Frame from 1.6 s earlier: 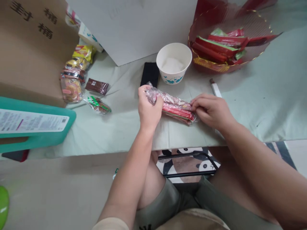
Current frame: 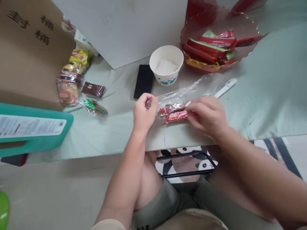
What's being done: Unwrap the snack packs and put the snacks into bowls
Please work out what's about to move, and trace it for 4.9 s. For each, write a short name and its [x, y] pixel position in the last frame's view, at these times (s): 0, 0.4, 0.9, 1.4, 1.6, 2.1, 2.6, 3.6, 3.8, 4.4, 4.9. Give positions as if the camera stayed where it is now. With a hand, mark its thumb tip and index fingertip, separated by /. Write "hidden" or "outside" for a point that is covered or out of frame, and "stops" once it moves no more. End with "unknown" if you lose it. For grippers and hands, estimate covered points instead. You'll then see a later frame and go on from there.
red and green snack stick packets: [177, 114] [177, 114] [176, 113] [177, 112] [179, 111] [179, 111] [178, 111] [180, 106] [182, 104] [244, 72] [279, 45]
clear plastic wrap: [185, 97] [185, 96] [183, 95] [183, 95] [183, 95] [182, 95] [180, 97] [179, 95] [179, 94] [179, 99] [187, 105]
left hand: [156, 99]/[155, 102] [160, 102]/[159, 108] [158, 98]/[160, 105] [157, 97]/[159, 103] [156, 97]/[158, 103] [157, 96]/[158, 103] [163, 101]/[162, 101] [164, 111]/[169, 97] [161, 108]/[165, 96] [153, 103]/[152, 93] [157, 102]/[161, 90]
right hand: [192, 108]/[186, 106] [188, 111]/[177, 106] [185, 106]/[178, 106] [186, 109]/[181, 111] [188, 108]/[179, 107] [185, 120]/[173, 101] [180, 115]/[178, 105] [179, 111]/[179, 101] [183, 110]/[181, 100] [230, 77]/[220, 80] [251, 65]/[261, 60]

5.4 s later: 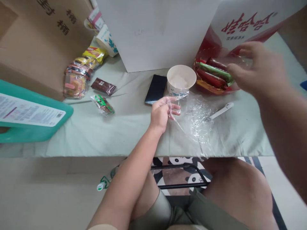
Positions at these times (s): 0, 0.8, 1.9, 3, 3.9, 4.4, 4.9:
clear plastic wrap: [193, 120] [190, 116] [191, 129] [190, 128] [191, 130] [194, 142] [215, 136]
left hand: [171, 110]/[176, 100] [169, 112]/[157, 93] [158, 127]/[166, 121] [160, 103]/[155, 108] [158, 108]/[155, 108] [162, 114]/[160, 112] [206, 150]/[203, 133]
right hand: [224, 69]/[232, 53] [171, 148]/[170, 131] [216, 142]/[209, 146] [218, 121]/[217, 124] [179, 155]/[173, 140] [187, 166]/[182, 172] [206, 129]/[204, 133]

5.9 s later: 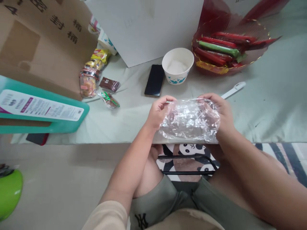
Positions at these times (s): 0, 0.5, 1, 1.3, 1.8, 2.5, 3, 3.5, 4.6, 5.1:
clear plastic wrap: [189, 119] [193, 117] [188, 105] [188, 105] [189, 102] [190, 109] [189, 101] [188, 112] [189, 110] [188, 105]
left hand: [181, 104]/[178, 105] [174, 97]/[176, 101] [181, 100]/[174, 87] [182, 101]/[179, 100] [177, 98]/[176, 98] [169, 85]/[174, 102] [182, 105]/[176, 96] [187, 108]/[183, 105] [180, 101]/[180, 104] [185, 108]/[180, 100]
right hand: [195, 103]/[197, 104] [211, 97]/[208, 100] [193, 104]/[201, 92] [194, 102]/[192, 99] [196, 101]/[195, 98] [202, 97]/[203, 104] [202, 96]/[204, 92] [193, 103]/[200, 89] [193, 105]/[194, 106] [184, 110]/[190, 103]

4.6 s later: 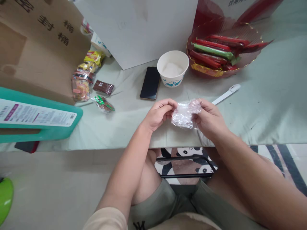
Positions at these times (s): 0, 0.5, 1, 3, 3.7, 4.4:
clear plastic wrap: [185, 114] [184, 110] [182, 109] hidden hidden hidden
yellow snack packets: [94, 57] [94, 57] [94, 57] [94, 57] [89, 62] [105, 68]
clear plastic wrap: [94, 57] [94, 57] [94, 57] [94, 57] [89, 62] [105, 68]
left hand: [176, 106]/[176, 108] [181, 112]/[176, 104] [184, 110]/[176, 104] [142, 95]/[140, 97] [94, 102]/[102, 106] [94, 104]/[99, 106]
right hand: [189, 109]/[190, 110] [180, 115]/[186, 107] [179, 112]/[182, 110] unknown

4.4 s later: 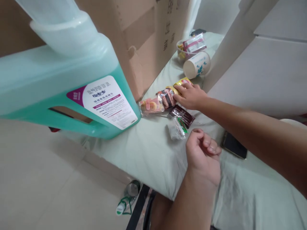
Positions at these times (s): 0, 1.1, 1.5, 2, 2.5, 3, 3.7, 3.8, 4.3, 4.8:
yellow snack packets: [185, 84] [203, 115] [270, 125] outside [293, 181] [287, 172] [272, 156] [264, 151] [278, 180] [268, 185]
clear plastic wrap: [185, 84] [203, 114] [258, 124] [306, 199] [287, 172] [292, 174] [272, 156] [264, 151] [281, 179] [259, 176]
left hand: [204, 134]/[199, 136] [224, 135]/[218, 137] [243, 137]/[244, 140] outside outside/[299, 151] outside outside/[287, 156] outside/[274, 150] outside/[292, 168] [294, 171]/[284, 171]
right hand: [175, 96]/[176, 88] [197, 122]/[188, 103] [274, 130]/[280, 92] outside outside outside outside outside outside outside

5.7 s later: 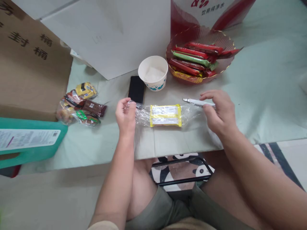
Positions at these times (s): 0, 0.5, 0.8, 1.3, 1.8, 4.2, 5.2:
yellow snack packets: [166, 116] [167, 112] [168, 112] [168, 112] [168, 114] [208, 40] [208, 40]
clear plastic wrap: [163, 116] [165, 113] [168, 115] [166, 137] [167, 134] [162, 126] [161, 124]
left hand: [135, 102]/[132, 103] [135, 105]/[136, 104] [151, 124]/[148, 120] [145, 143]/[139, 149] [150, 125]/[139, 113] [138, 117]/[137, 109] [132, 99]/[124, 103]
right hand: [203, 106]/[197, 103] [194, 108]/[192, 111] [192, 122]/[192, 126] [185, 129]/[185, 130] [183, 121]/[179, 104] [184, 120]/[190, 98] [205, 116]/[189, 102]

